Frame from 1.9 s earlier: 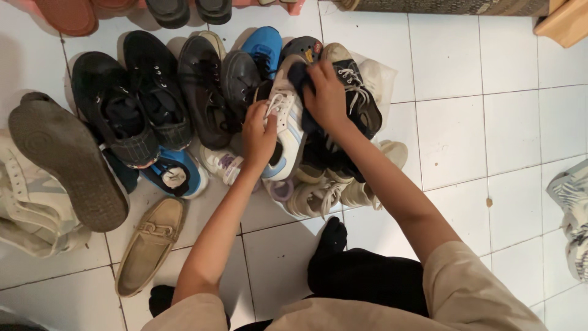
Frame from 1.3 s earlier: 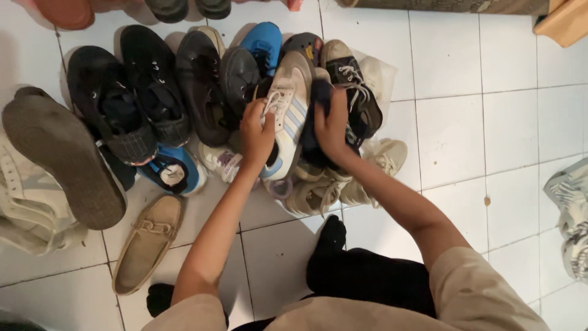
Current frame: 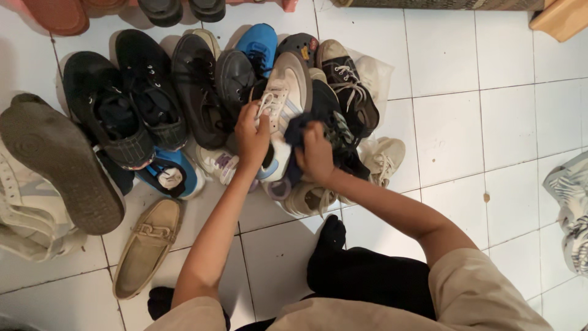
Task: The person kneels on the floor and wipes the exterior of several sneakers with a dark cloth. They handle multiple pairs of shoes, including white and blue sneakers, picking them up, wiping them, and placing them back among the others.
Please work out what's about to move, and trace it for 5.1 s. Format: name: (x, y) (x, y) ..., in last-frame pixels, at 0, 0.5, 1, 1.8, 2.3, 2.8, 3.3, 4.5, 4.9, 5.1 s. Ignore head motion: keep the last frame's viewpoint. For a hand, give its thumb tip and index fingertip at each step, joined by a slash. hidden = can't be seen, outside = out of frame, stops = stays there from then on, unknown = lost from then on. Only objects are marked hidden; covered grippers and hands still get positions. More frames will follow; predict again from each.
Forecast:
dark navy cloth: (297, 136) (288, 142) (279, 60) (290, 124) (286, 55) (299, 124) (282, 157) (304, 128) (315, 112) (313, 112)
left hand: (265, 112)/(262, 104) (265, 113)/(263, 103) (269, 111)/(266, 104) (267, 110)/(267, 105) (274, 111)/(271, 105) (275, 114)/(270, 107) (266, 110)/(263, 105) (275, 109)/(268, 103) (266, 107)/(273, 106) (279, 110)/(281, 101)
right hand: (299, 147)/(302, 131) (294, 148)/(289, 136) (283, 52)/(285, 41) (296, 135)/(292, 116) (291, 47)/(293, 37) (304, 134)/(306, 118) (294, 165)/(287, 152) (308, 134)/(314, 121) (305, 119)/(315, 98) (294, 126)/(313, 96)

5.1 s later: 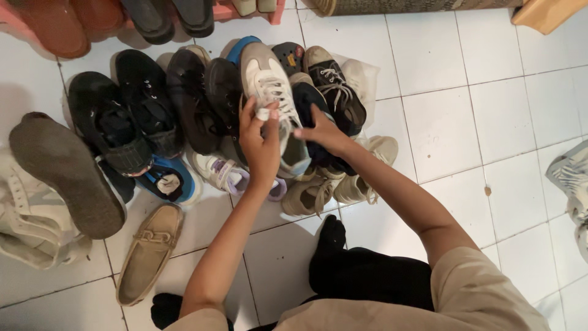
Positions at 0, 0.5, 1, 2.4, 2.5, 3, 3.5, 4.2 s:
dark navy cloth: (310, 115) (301, 104) (300, 101) (278, 141) (280, 135) (315, 77) (304, 104) (300, 102)
white sneaker with light blue stripes: (274, 109) (286, 134) (297, 140) (291, 108) (290, 105) (286, 117) (286, 118) (279, 137)
left hand: (274, 113)/(276, 105) (272, 136)/(266, 104) (284, 167)/(274, 118) (282, 136)/(272, 119) (279, 131)/(273, 115) (272, 120)/(270, 115) (273, 119)/(267, 117) (272, 130)/(263, 119)
right hand: (292, 129)/(309, 100) (309, 125)/(296, 107) (312, 122)/(301, 101) (295, 155)/(280, 139) (295, 146)/(282, 129) (318, 68)/(321, 63) (303, 113)/(304, 96) (310, 111)/(301, 87)

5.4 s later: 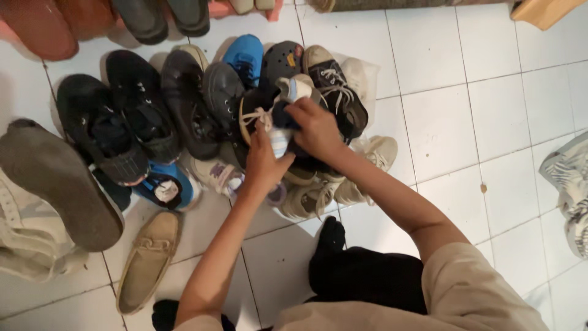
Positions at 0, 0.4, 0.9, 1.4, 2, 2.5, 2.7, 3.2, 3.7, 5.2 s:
dark navy cloth: (284, 116) (283, 120) (292, 114) (284, 109) (299, 89) (292, 91) (315, 84) (323, 93) (322, 99) (316, 126)
left hand: (293, 154)/(257, 119) (293, 154)/(258, 119) (294, 153)/(257, 119) (293, 153)/(256, 119) (292, 153)/(255, 119) (294, 152)/(256, 117) (294, 155)/(257, 119) (295, 155)/(270, 125) (293, 150)/(279, 120) (289, 147)/(281, 136)
right hand: (299, 128)/(288, 108) (292, 133)/(290, 116) (304, 127)/(299, 108) (296, 122)/(292, 103) (301, 101)/(305, 88) (296, 105)/(301, 89) (308, 80)/(313, 71) (321, 87)/(324, 76) (319, 90)/(319, 78) (319, 103)/(321, 100)

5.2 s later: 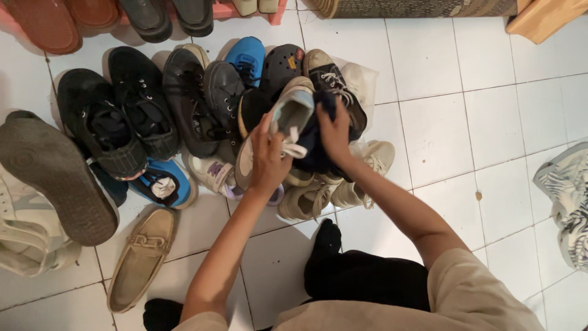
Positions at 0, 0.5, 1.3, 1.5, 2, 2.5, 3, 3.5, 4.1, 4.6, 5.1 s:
dark navy cloth: (315, 129) (296, 131) (302, 97) (286, 136) (287, 133) (293, 126) (305, 87) (319, 112) (331, 104) (315, 103) (305, 107)
white sneaker with light blue stripes: (280, 133) (272, 127) (271, 132) (268, 133) (269, 136) (271, 139) (271, 136) (283, 138) (278, 133) (266, 136) (260, 140)
left hand: (289, 149)/(281, 137) (277, 125)/(258, 109) (274, 125)/(258, 112) (271, 124)/(256, 116) (271, 127)/(258, 113) (276, 129)/(264, 117) (276, 128)/(264, 118) (293, 148)/(280, 144) (287, 150)/(284, 148) (307, 154)/(284, 113) (290, 144)/(277, 111)
right hand: (319, 106)/(321, 103) (291, 136)/(295, 117) (305, 106)/(301, 89) (296, 142)/(285, 120) (296, 139)/(289, 120) (299, 130)/(297, 114) (303, 91)/(307, 72) (314, 100)/(314, 95) (322, 101)/(316, 86) (304, 96)/(306, 88) (298, 109)/(299, 95)

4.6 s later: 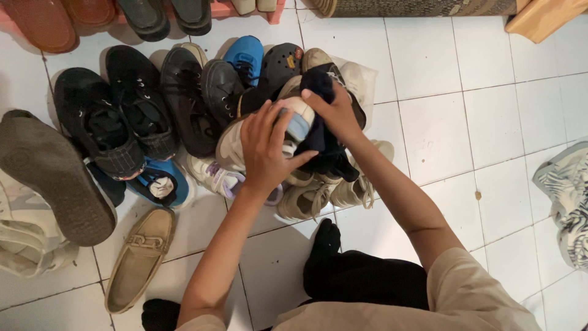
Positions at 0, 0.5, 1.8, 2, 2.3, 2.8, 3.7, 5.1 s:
dark navy cloth: (317, 101) (307, 105) (287, 115) (286, 120) (287, 101) (288, 111) (284, 110) (321, 120)
white sneaker with light blue stripes: (268, 133) (262, 137) (253, 138) (253, 136) (254, 149) (246, 146) (249, 159) (284, 104)
left hand: (309, 151)/(286, 110) (291, 142)/(279, 108) (284, 138)/(263, 107) (278, 136)/(257, 104) (288, 144)/(271, 116) (280, 132)/(265, 103) (285, 153)/(273, 125) (296, 152)/(310, 145)
right hand: (306, 94)/(308, 86) (300, 107)/(301, 93) (289, 124)/(287, 102) (288, 126)/(285, 108) (282, 97)/(285, 95) (288, 114)/(286, 100) (274, 114)/(276, 110) (303, 107)/(310, 95)

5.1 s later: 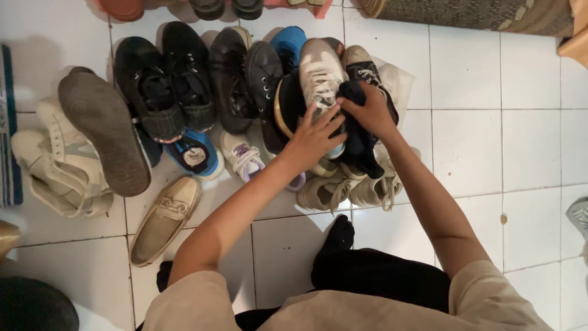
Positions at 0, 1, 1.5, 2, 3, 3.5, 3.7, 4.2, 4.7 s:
dark navy cloth: (356, 115) (357, 97) (358, 92) (343, 83) (348, 61) (326, 79) (322, 77) (320, 72) (324, 78)
white sneaker with light blue stripes: (105, 131) (105, 131) (106, 132) (286, 89) (290, 95) stops
reddish-brown sandal: (120, 7) (120, 7) (120, 7) (120, 7) (120, 7) outside outside outside outside
left hand: (327, 144)/(341, 138) (137, 111)/(89, 93) (108, 134)/(71, 127) (255, 103)/(264, 96) (152, 28)/(145, 28) (130, 5)/(134, 11) outside outside outside/(125, 2)
right hand: (340, 100)/(349, 90) (350, 72)/(359, 65) (354, 64)/(360, 61) (338, 53)/(340, 47) (348, 38)/(342, 32) (324, 59)/(318, 49) (321, 55)/(316, 51) (318, 50)/(313, 43) (324, 55)/(320, 49)

